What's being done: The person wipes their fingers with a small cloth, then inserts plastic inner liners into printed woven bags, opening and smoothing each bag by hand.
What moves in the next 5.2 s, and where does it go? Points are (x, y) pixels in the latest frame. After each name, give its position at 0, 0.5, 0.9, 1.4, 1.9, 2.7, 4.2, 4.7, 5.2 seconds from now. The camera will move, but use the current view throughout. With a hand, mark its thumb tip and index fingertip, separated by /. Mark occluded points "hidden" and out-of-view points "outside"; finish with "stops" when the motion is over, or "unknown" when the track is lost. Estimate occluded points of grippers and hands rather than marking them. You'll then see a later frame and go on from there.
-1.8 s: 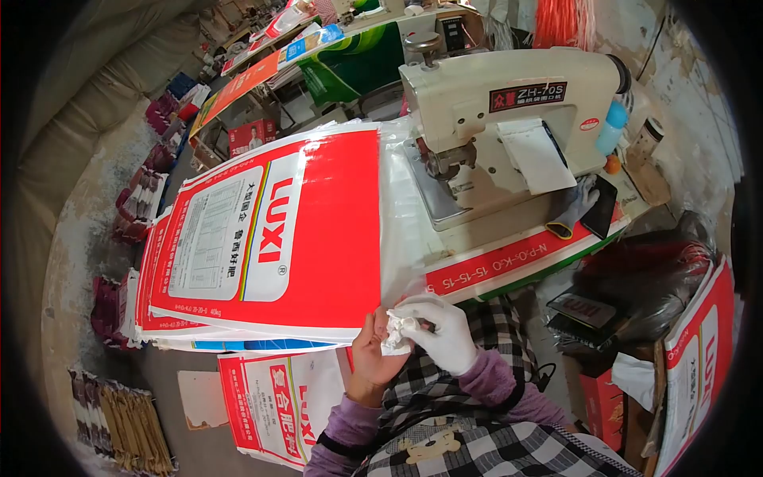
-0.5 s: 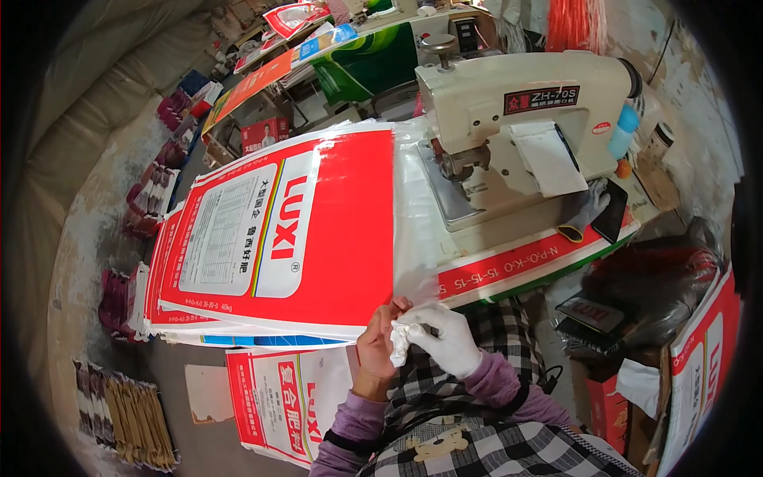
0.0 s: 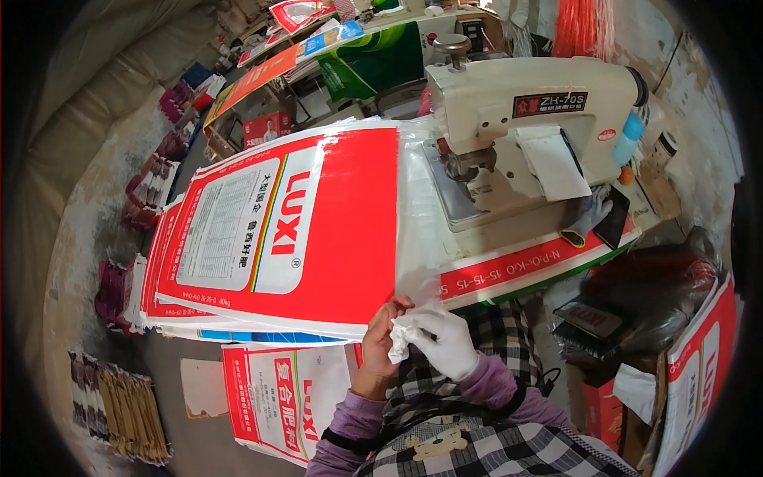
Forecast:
left hand: (383, 308)/(393, 323) (391, 298)/(401, 310) stops

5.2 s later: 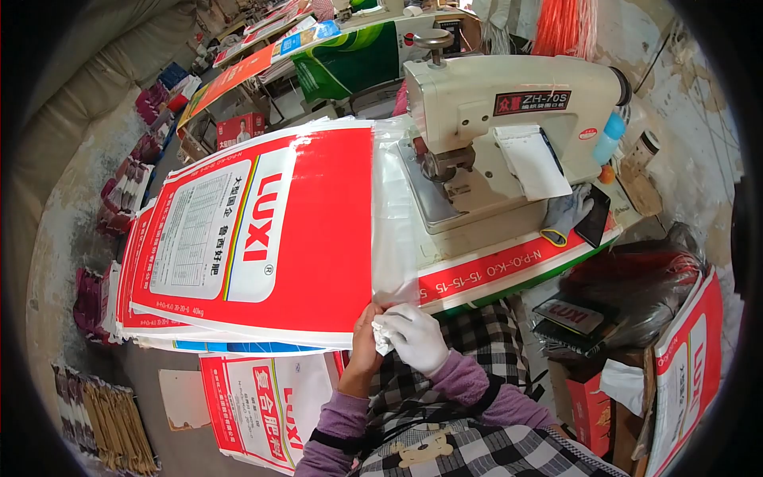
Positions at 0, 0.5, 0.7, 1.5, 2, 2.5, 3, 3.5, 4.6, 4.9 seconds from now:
left hand: (371, 303)/(382, 314) (374, 308)/(389, 309) (373, 306)/(384, 307) (373, 306)/(385, 308) (371, 305)/(382, 314) (371, 305)/(382, 313) (367, 304)/(381, 315) (373, 305)/(383, 315) (347, 306)/(349, 324) (347, 307)/(349, 325)

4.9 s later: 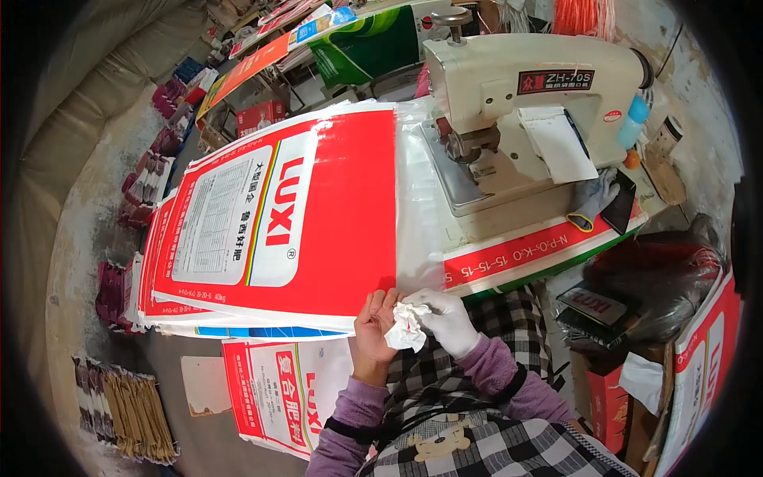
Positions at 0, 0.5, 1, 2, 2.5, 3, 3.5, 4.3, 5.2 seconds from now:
small crumpled white cloth: (405, 327) (405, 326) (417, 321) (407, 318) (405, 320) (428, 292) (411, 306) (405, 305) (403, 306)
left hand: (371, 291)/(372, 310) (368, 288)/(377, 307) (370, 290)/(378, 309) (404, 303)/(390, 292) (403, 299)/(400, 295) (400, 280)/(408, 295) (407, 276)/(422, 274) (398, 278)/(416, 271) (420, 301)/(413, 275)
right hand: (415, 313)/(405, 302) (417, 311)/(405, 302) (421, 304)/(410, 294) (413, 328)/(409, 292) (416, 317)/(410, 308) (436, 283)/(433, 272) (420, 303)/(412, 289) (415, 301)/(406, 287) (410, 304)/(400, 290)

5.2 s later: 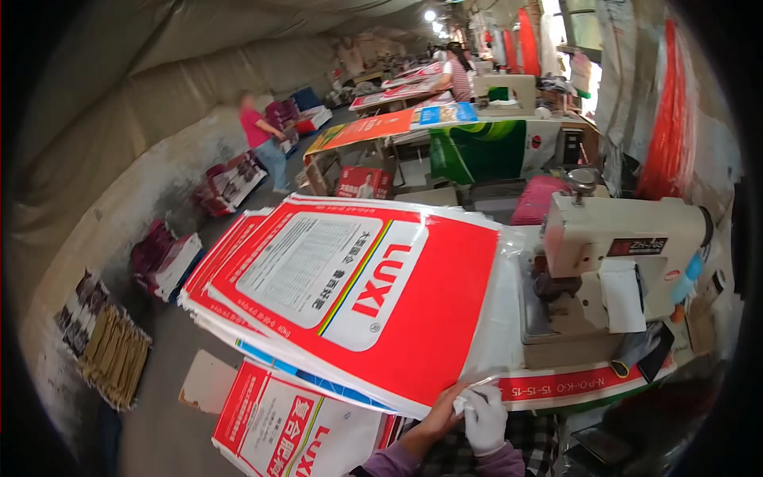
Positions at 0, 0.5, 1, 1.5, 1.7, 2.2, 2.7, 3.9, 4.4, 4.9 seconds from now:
small crumpled white cloth: (461, 404) (461, 404) (460, 402) (464, 399) (464, 398) (480, 403) (496, 407) (483, 402) stops
left hand: (471, 404)/(473, 381) (465, 387)/(475, 380) (458, 382)/(472, 378) (454, 374)/(467, 380) (452, 372)/(466, 378) (457, 375)/(456, 392) (494, 406)/(486, 385) (439, 380)/(436, 396) (440, 385)/(435, 398) (437, 387)/(430, 402)
right hand: (467, 404)/(465, 391) (469, 403)/(466, 392) (464, 402)/(464, 385) (470, 402)/(468, 387) (472, 400)/(470, 385) (498, 396)/(489, 384) (507, 392)/(499, 383) (484, 403)/(485, 390) stops

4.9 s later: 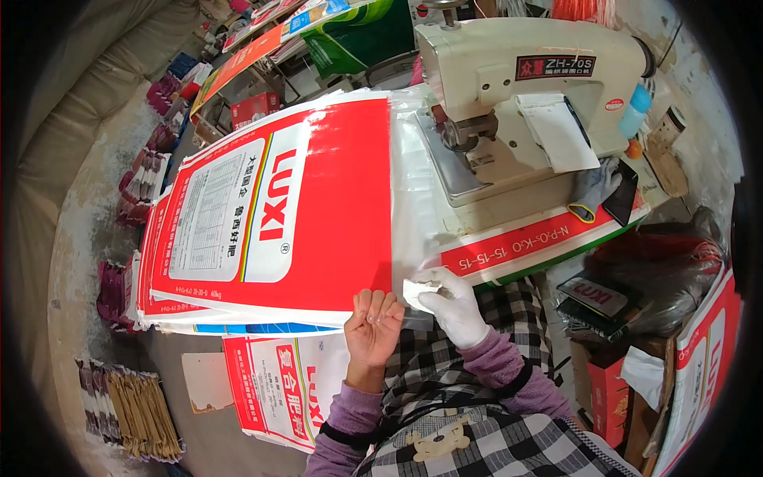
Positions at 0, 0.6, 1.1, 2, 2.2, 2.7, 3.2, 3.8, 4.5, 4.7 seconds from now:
small crumpled white cloth: (418, 293) (409, 301) (398, 312) (420, 301) (418, 299) (420, 287) (423, 288) (424, 281) (430, 295) (434, 290)
left hand: (358, 292)/(360, 312) (357, 293)/(361, 315) (369, 294)/(382, 310) (402, 276)/(417, 287) (400, 274)/(417, 286) (407, 267)/(414, 274) (404, 268)/(417, 275) (400, 269)/(413, 275) (418, 268)/(434, 269) (418, 268)/(438, 265)
right hand: (420, 294)/(414, 278) (411, 306)/(405, 289) (393, 317)/(391, 302) (414, 298)/(413, 290) (415, 296)/(413, 288) (417, 288)/(408, 278) (416, 290)/(412, 279) (417, 286)/(415, 272) (425, 291)/(424, 281) (429, 292)/(428, 280)

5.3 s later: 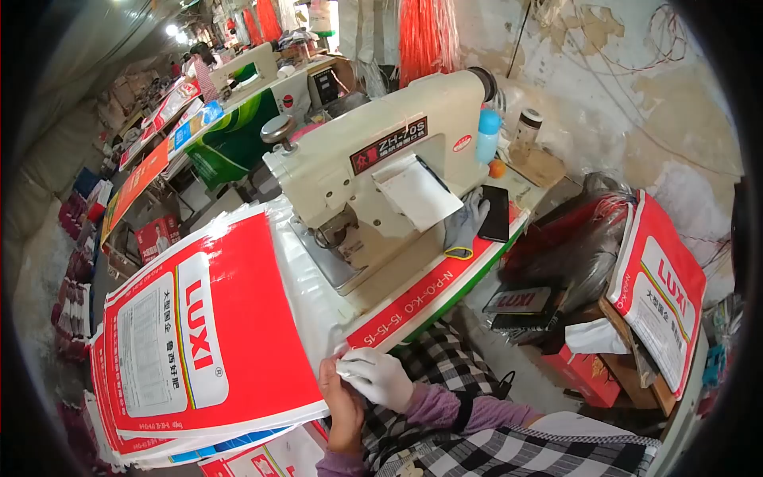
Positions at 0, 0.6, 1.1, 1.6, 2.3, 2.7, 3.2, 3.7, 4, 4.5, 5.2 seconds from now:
left hand: (329, 358)/(341, 353) (328, 358)/(342, 361) (331, 356)/(345, 361) (306, 366)/(313, 380) (297, 371)/(310, 365) (292, 371)/(303, 370) (293, 371)/(304, 386) (295, 372)/(306, 384) (298, 373)/(307, 385) (302, 375)/(309, 387) (323, 376)/(339, 382)
right hand: (349, 374)/(343, 364) (349, 371)/(344, 361) (352, 368)/(349, 360) (356, 364)/(346, 355) (357, 364)/(345, 355) (359, 361)/(347, 351) (358, 359)/(346, 350) (358, 360)/(347, 349) (358, 360)/(348, 350) (355, 365)/(346, 355) (350, 372)/(342, 357)

